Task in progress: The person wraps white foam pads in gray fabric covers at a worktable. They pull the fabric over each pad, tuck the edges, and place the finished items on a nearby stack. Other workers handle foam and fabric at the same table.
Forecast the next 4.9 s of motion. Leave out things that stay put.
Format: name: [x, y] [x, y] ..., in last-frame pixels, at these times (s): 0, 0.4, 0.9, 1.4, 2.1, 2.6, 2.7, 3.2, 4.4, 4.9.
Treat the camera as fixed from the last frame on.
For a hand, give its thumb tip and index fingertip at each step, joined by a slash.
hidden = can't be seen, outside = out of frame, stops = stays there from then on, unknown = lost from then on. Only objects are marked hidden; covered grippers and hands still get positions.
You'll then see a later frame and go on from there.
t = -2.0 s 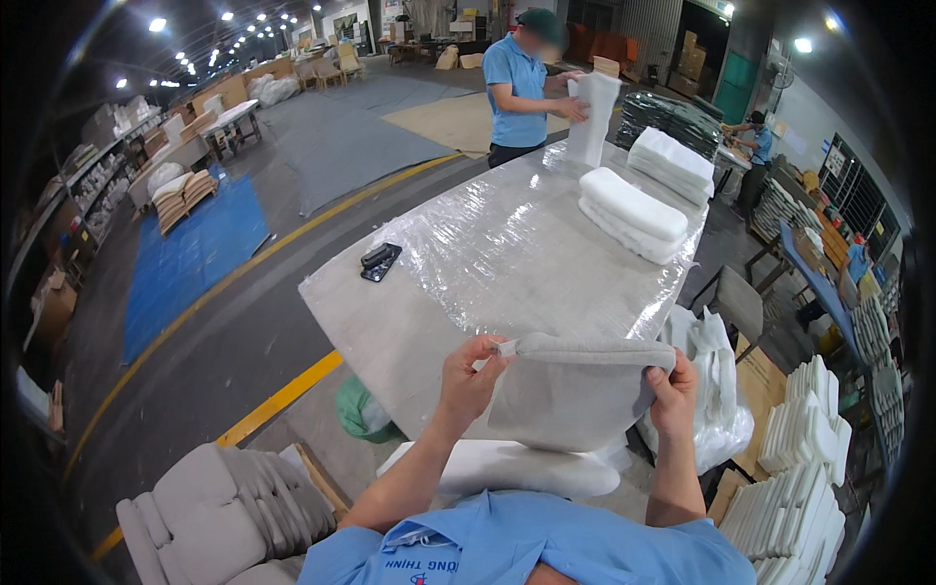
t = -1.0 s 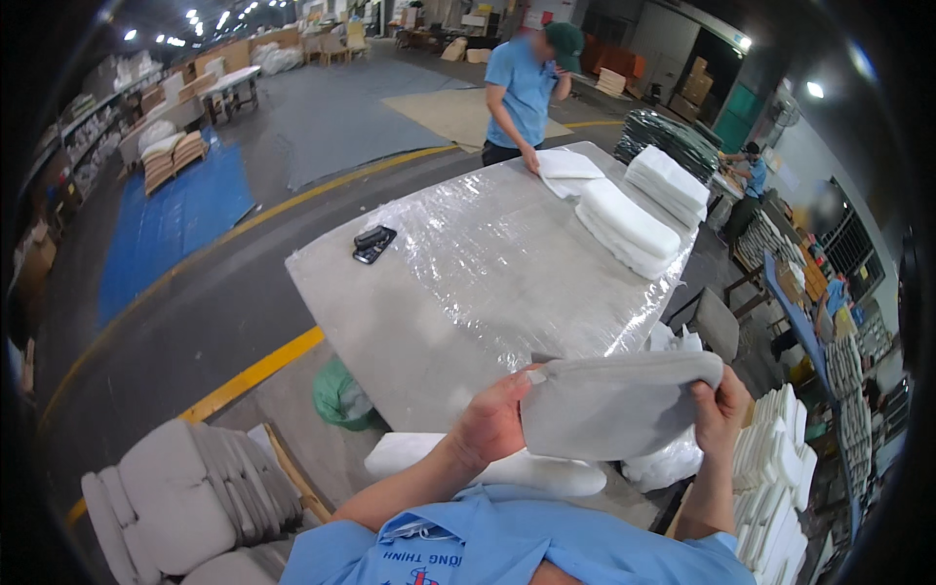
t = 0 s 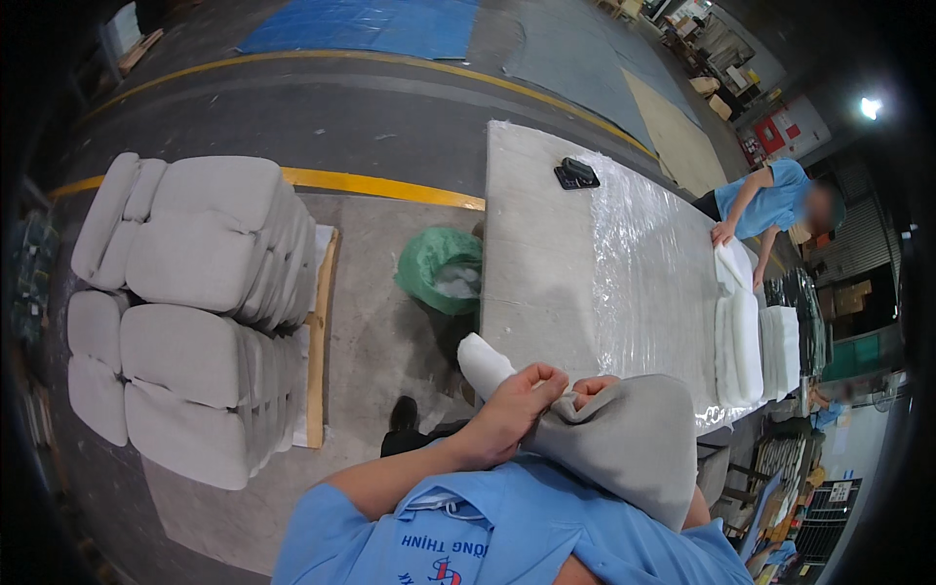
gray fabric cover: [622, 443] [575, 413] [524, 389] [518, 415] [572, 387] [565, 388] [559, 388] [580, 440] [588, 446] [582, 448]
left hand: [560, 380]/[567, 386] [483, 373]/[497, 382] [445, 339]/[452, 349] [454, 371]/[466, 349] [483, 349]/[489, 334] [480, 355]/[493, 329] [473, 351]/[490, 325] [564, 287]/[565, 284] [590, 473]/[588, 489] [589, 452]/[587, 450]
right hand: [572, 402]/[570, 412] [508, 387]/[519, 387] [468, 334]/[468, 325] [642, 476]/[627, 452] [641, 462]/[648, 454] [638, 478]/[643, 465] [633, 481]/[640, 468] [598, 512]/[600, 504] [570, 497]/[573, 489] [573, 484]/[574, 480]

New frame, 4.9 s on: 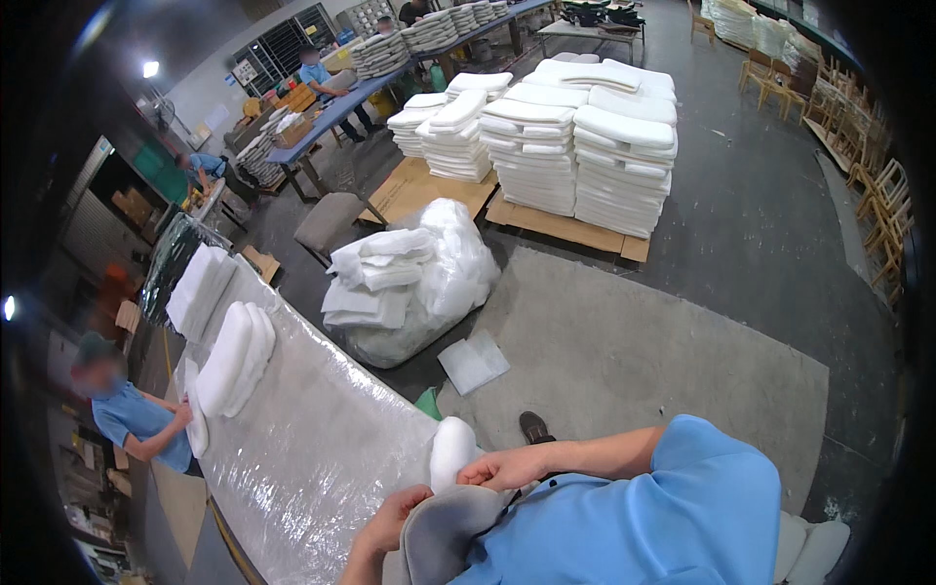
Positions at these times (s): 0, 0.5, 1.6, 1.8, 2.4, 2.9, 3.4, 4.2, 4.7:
gray fabric cover: [446, 532] [440, 534] [438, 526] [436, 524] [420, 542] [417, 537] [422, 519] [427, 473] [455, 490]
left hand: [440, 518]/[440, 510] [432, 527]/[431, 523] [453, 489]/[454, 492] [457, 485]/[458, 491] [454, 488]/[451, 492] [452, 486]/[454, 492] [451, 463]/[444, 456] [458, 417]/[456, 430] [471, 428]/[471, 442]
right hand: [470, 504]/[467, 504] [466, 510]/[463, 509] [472, 480]/[469, 485] [473, 476]/[475, 483] [467, 486]/[466, 494] [463, 471]/[458, 482] [464, 452]/[469, 452] [464, 413]/[465, 424] [477, 434]/[480, 449]

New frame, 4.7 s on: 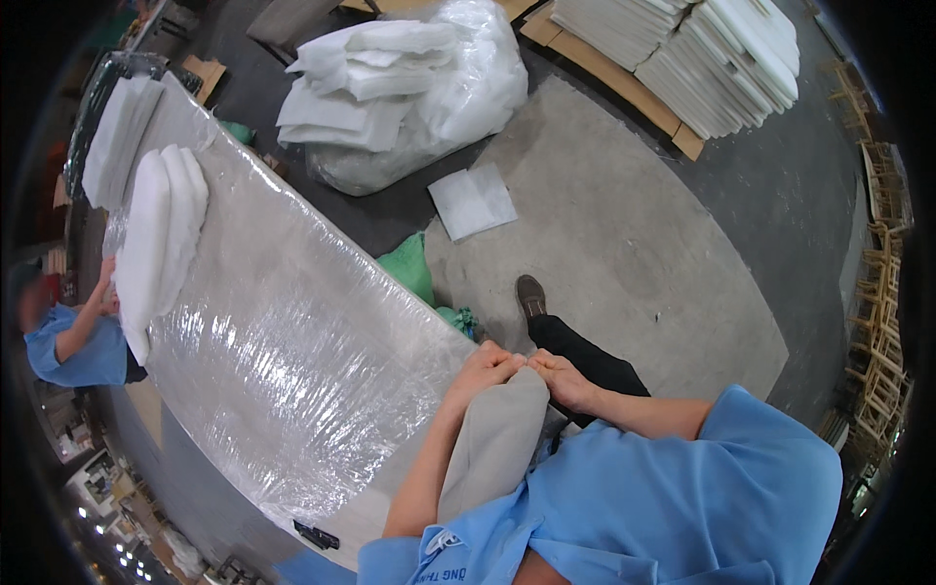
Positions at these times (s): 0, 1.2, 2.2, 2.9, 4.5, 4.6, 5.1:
gray fabric cover: [494, 439] [508, 457] [394, 491] [515, 467] [521, 506] stops
white foam pad: hidden [514, 458] [369, 495] [489, 448] [485, 490] stops
left hand: [523, 359]/[514, 370] [456, 462]/[458, 460] [399, 502]/[383, 494] [481, 452]/[479, 448] [539, 456]/[523, 458] [539, 463]/[527, 466] [533, 465]/[530, 470]
right hand: [525, 361]/[523, 378] [545, 346]/[534, 345] [465, 506]/[424, 472] [569, 466]/[555, 452] [546, 438]/[539, 432] [541, 424]/[528, 421] [528, 431]/[532, 433]

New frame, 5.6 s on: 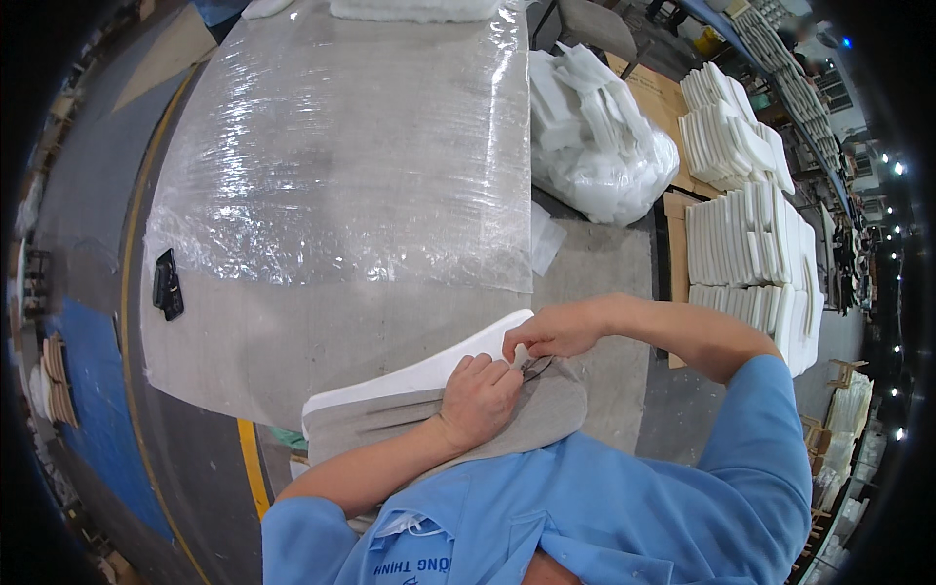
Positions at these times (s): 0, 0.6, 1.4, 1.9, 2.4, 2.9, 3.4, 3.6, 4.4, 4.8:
gray fabric cover: [453, 421] [451, 421] [470, 414] [462, 396] [452, 394] [479, 374] [488, 376] [497, 378] stops
white foam pad: [427, 380] [428, 381] [421, 382] [482, 352] [493, 344] [519, 326] [526, 324] [533, 321] stops
left hand: [515, 387]/[510, 388] [515, 383]/[507, 388] [500, 357]/[490, 352] [489, 326]/[485, 329] [501, 324]/[497, 330] [517, 307]/[507, 313] [497, 315]/[478, 321] [499, 315]/[480, 320] [515, 309]/[499, 316] [517, 307]/[504, 313]
right hand: [530, 360]/[521, 363] [532, 359]/[535, 356] [514, 339]/[514, 330] [528, 345]/[510, 335] [523, 358]/[515, 345] [569, 331]/[550, 321] [559, 313]/[520, 307] [553, 322]/[520, 317] [538, 335]/[508, 336] [526, 340]/[506, 344]

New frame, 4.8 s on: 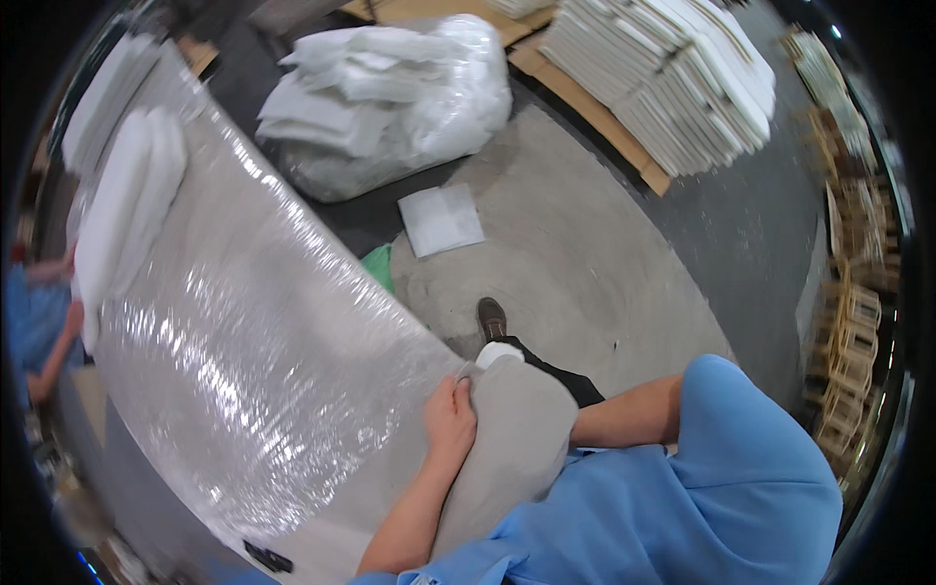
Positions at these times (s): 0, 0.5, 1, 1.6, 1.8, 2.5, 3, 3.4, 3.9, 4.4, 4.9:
gray fabric cover: [506, 446] [475, 460] [484, 456] [504, 458] [514, 457] [522, 479] [521, 482] [521, 482] [518, 481] [515, 464] [529, 452]
white foam pad: [500, 366] [474, 381] [482, 378] [492, 374] [486, 387] [452, 468] [451, 468] [451, 468] [450, 468] [468, 461] [471, 457]
left hand: [465, 381]/[461, 392] [437, 394]/[435, 407] [449, 383]/[442, 403] [470, 408]/[466, 405] [483, 407]/[474, 403] [519, 412]/[514, 413] [523, 413]/[522, 420] [522, 414]/[519, 421] [521, 412]/[514, 417] [531, 384]/[524, 386] [526, 360]/[515, 369]
right hand: [503, 383]/[493, 391] [491, 391]/[488, 391] [475, 421]/[488, 389] [519, 358]/[511, 355] [512, 365]/[510, 362] [545, 386]/[540, 383] [526, 383]/[517, 393] [531, 380]/[529, 381] [527, 384]/[523, 383] [537, 368]/[550, 368] [530, 353]/[539, 359]

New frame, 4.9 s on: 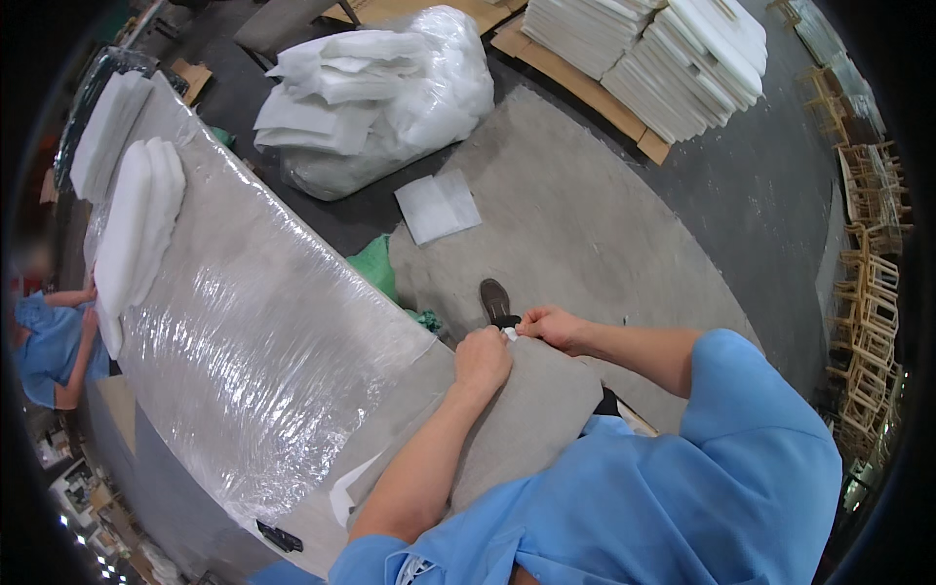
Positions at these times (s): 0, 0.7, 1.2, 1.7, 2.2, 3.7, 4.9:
gray fabric cover: [512, 427] [513, 420] [491, 414] [474, 412] [458, 431] [438, 448] [450, 442]
white foam pad: [453, 431] [463, 427] [459, 429] [455, 431] [450, 433] [462, 372] [413, 498]
left hand: [504, 334]/[495, 343] [496, 339]/[487, 347] [487, 365]/[498, 347] [461, 354]/[473, 340] [372, 424]/[365, 406] [443, 405]/[442, 389] [503, 348]/[497, 347]
right hand: [510, 328]/[519, 333] [494, 349]/[497, 352] [479, 346]/[478, 352] [525, 310]/[508, 320] [532, 361]/[511, 345] [476, 405]/[477, 394] [507, 352]/[496, 365]

